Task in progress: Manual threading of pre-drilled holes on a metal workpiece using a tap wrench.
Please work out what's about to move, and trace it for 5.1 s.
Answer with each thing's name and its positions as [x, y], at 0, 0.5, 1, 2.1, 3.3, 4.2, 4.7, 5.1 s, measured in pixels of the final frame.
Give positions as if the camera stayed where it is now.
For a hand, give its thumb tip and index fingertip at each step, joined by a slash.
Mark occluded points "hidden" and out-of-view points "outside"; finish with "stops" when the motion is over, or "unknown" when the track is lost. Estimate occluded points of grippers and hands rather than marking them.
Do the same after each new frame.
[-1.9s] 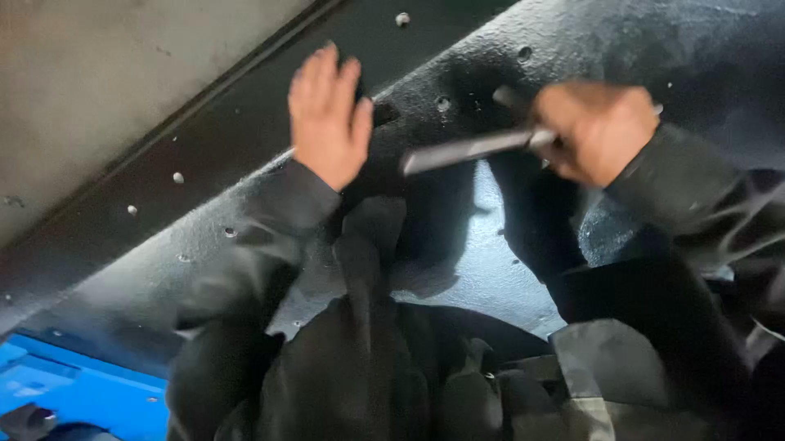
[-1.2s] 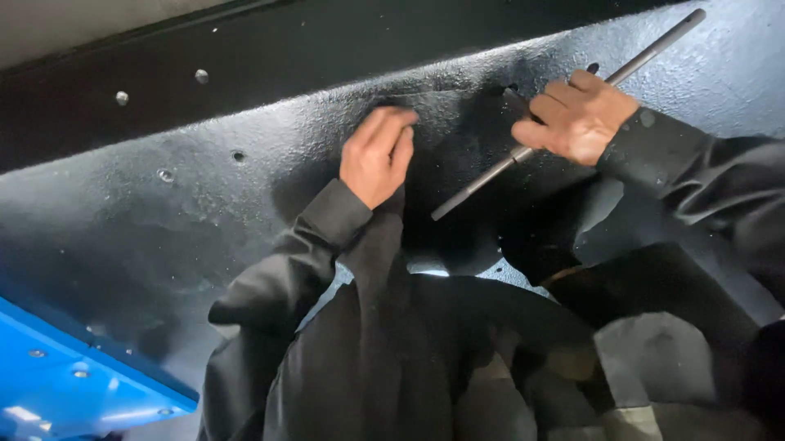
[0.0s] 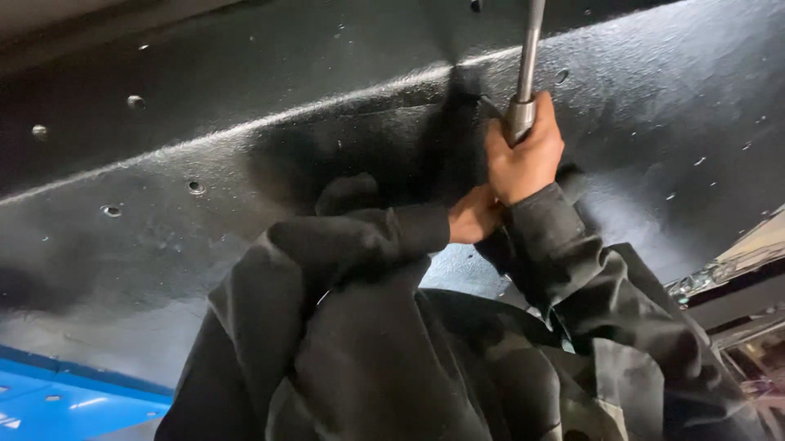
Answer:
steel tap wrench with tap: [518, 132] [531, 113] [514, 141] [524, 134] [496, 142] [505, 125] [446, 101] [505, 117]
left hand: [511, 205]/[518, 197] [500, 197]/[492, 205] [448, 161]/[425, 158] [478, 179]/[466, 174] [573, 68]/[555, 30] [441, 7]/outside [429, 227]/[441, 221] [411, 87]/[449, 62]
right hand: [495, 121]/[520, 113] [536, 126]/[490, 120] [510, 134]/[501, 112] [586, 80]/[601, 46] [460, 184]/[456, 195] [496, 184]/[505, 187] [658, 240]/[661, 245] [726, 132]/[726, 118]

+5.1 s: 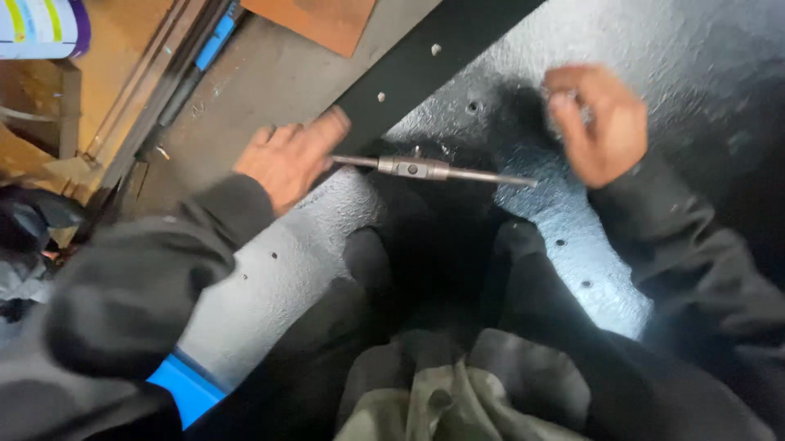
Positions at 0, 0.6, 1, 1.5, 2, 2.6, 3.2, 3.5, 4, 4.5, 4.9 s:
steel tap wrench with tap: [413, 168] [418, 168] [423, 179] [416, 171] [425, 180] [414, 173] [421, 176] [423, 169] [415, 174] [426, 150] [413, 177]
left hand: [311, 170]/[338, 149] [559, 271]/[543, 236] [445, 243]/[449, 251] [377, 64]/[386, 52] [405, 245]/[390, 215] [349, 38]/[365, 59] [489, 209]/[492, 216] [380, 208]/[373, 199] [314, 157]/[308, 158] [465, 90]/[441, 50] [414, 223]/[400, 218]
right hand: [558, 105]/[553, 94] [696, 81]/[667, 94] [488, 71]/[480, 59] [549, 148]/[542, 152] [500, 25]/[493, 3] [577, 17]/[563, 35] [338, 179]/[345, 143] [432, 141]/[469, 125] [458, 198]/[470, 192] [406, 227]/[396, 211] [403, 99]/[416, 66]

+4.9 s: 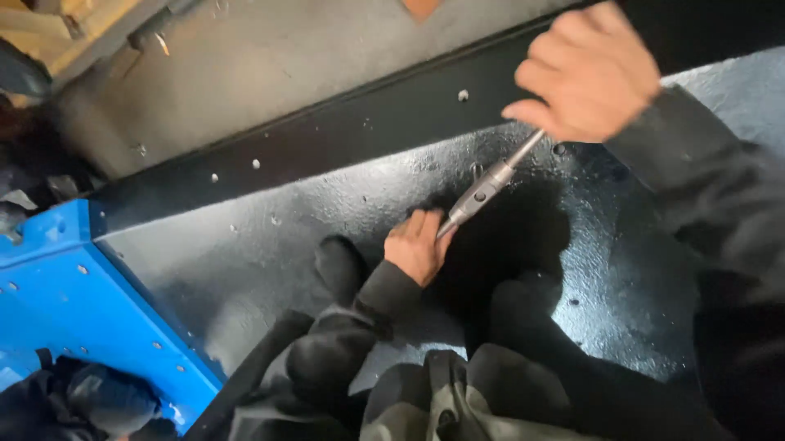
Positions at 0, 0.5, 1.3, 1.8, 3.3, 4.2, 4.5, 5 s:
left hand: [453, 234]/[439, 222] [416, 157]/[417, 151] [457, 242]/[446, 244] [424, 238]/[440, 202] [461, 189]/[464, 153] [476, 194]/[495, 170] [476, 195]/[495, 169] [460, 190]/[483, 164]
right hand: [518, 113]/[551, 82] [543, 210]/[580, 216] [502, 122]/[504, 122] [469, 293]/[466, 284] [461, 203]/[526, 132] [483, 226]/[465, 201] [466, 213]/[463, 202] [482, 205]/[493, 170]

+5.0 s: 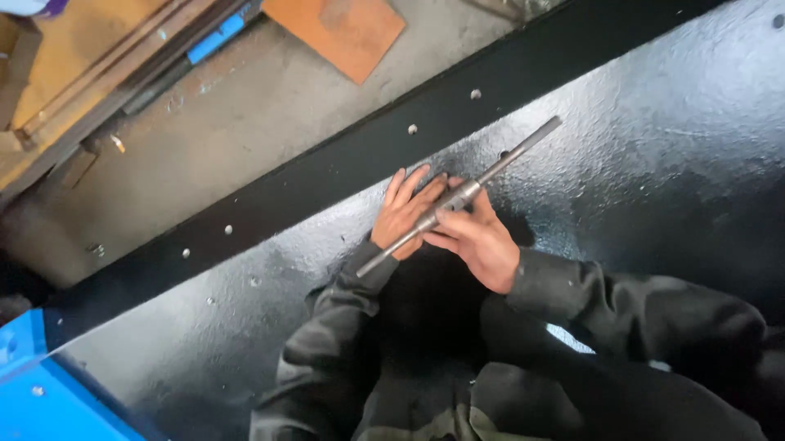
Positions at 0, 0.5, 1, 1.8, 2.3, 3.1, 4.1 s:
steel tap wrench with tap: [448, 206] [441, 202] [449, 218] [473, 196] [594, 250] [541, 178] [543, 185]
left hand: [426, 219]/[440, 190] [436, 225]/[438, 194] [430, 229]/[436, 203] [409, 238]/[404, 206] [455, 266]/[472, 235] [477, 305]/[490, 282] [496, 289]/[506, 277]
right hand: [448, 222]/[450, 191] [438, 231]/[444, 192] [441, 226]/[434, 220] [472, 223]/[471, 217] [574, 259]/[578, 241] [527, 182]/[534, 165] [523, 189]/[532, 180]

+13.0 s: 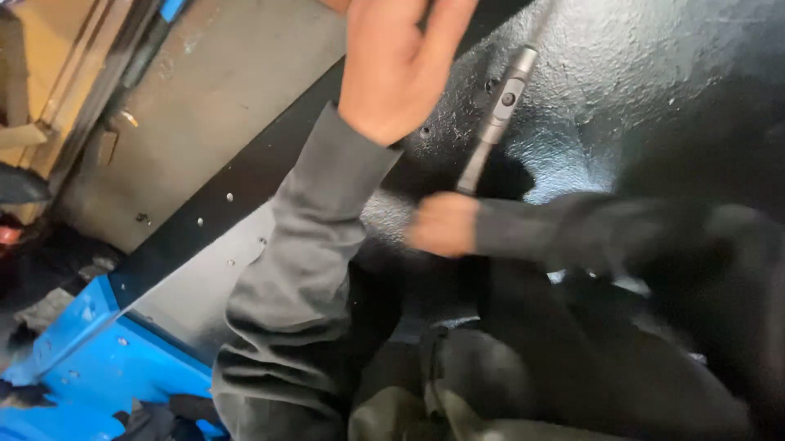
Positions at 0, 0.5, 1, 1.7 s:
steel tap wrench with tap: [508, 98] [468, 100] [514, 111] [510, 106]
left hand: outside [296, 109]/[282, 94] [420, 109]/[410, 70] [384, 133]/[383, 112]
right hand: [432, 257]/[424, 256] [437, 139]/[441, 97] [541, 147]/[568, 126] [495, 116]/[531, 46]

